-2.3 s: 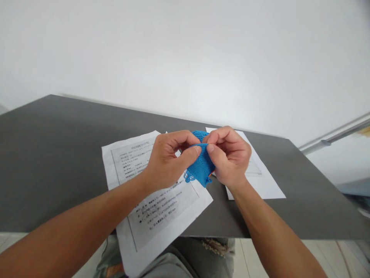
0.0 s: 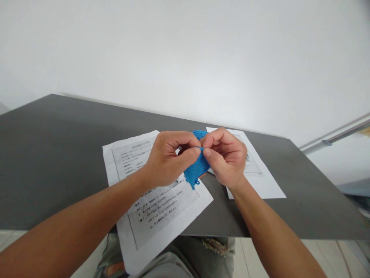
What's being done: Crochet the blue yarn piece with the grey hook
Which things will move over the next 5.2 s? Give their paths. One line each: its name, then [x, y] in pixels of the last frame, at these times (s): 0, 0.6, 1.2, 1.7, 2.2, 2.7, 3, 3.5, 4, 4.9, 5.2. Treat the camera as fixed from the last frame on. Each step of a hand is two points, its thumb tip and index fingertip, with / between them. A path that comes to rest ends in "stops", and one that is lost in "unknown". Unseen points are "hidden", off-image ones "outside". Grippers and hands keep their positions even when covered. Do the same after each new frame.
blue crocheted piece: [196, 167] [200, 159] [196, 156] [195, 157] stops
left hand: [199, 149]/[195, 164] [202, 151]/[200, 158] [200, 143]/[200, 151] [200, 145]/[199, 156] [199, 146]/[198, 157] [199, 146]/[197, 158] [198, 145]/[197, 157] [199, 148]/[198, 161] stops
right hand: [200, 151]/[206, 152] [207, 145]/[211, 146] [206, 144]/[210, 146] [205, 147]/[209, 147] [204, 148]/[208, 148] stops

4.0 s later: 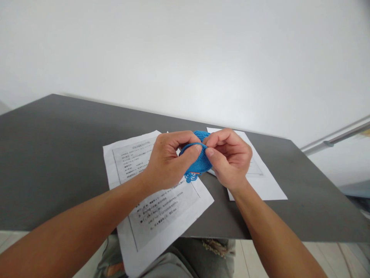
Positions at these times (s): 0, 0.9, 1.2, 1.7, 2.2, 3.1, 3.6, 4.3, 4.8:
left hand: [198, 146]/[198, 160] [199, 149]/[199, 163] [197, 149]/[197, 162] [199, 152]/[198, 163] [205, 146]/[206, 155] [201, 147]/[204, 158] [201, 147]/[203, 159] [204, 151]/[203, 159] [202, 149]/[201, 160]

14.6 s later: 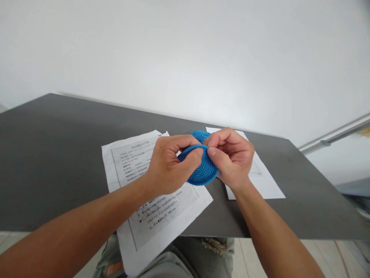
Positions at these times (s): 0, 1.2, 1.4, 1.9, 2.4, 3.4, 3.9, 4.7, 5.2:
left hand: [199, 150]/[199, 165] [199, 151]/[198, 166] [199, 151]/[198, 166] [197, 151]/[196, 167] [198, 151]/[197, 167] [201, 151]/[195, 166] [200, 152]/[193, 167] stops

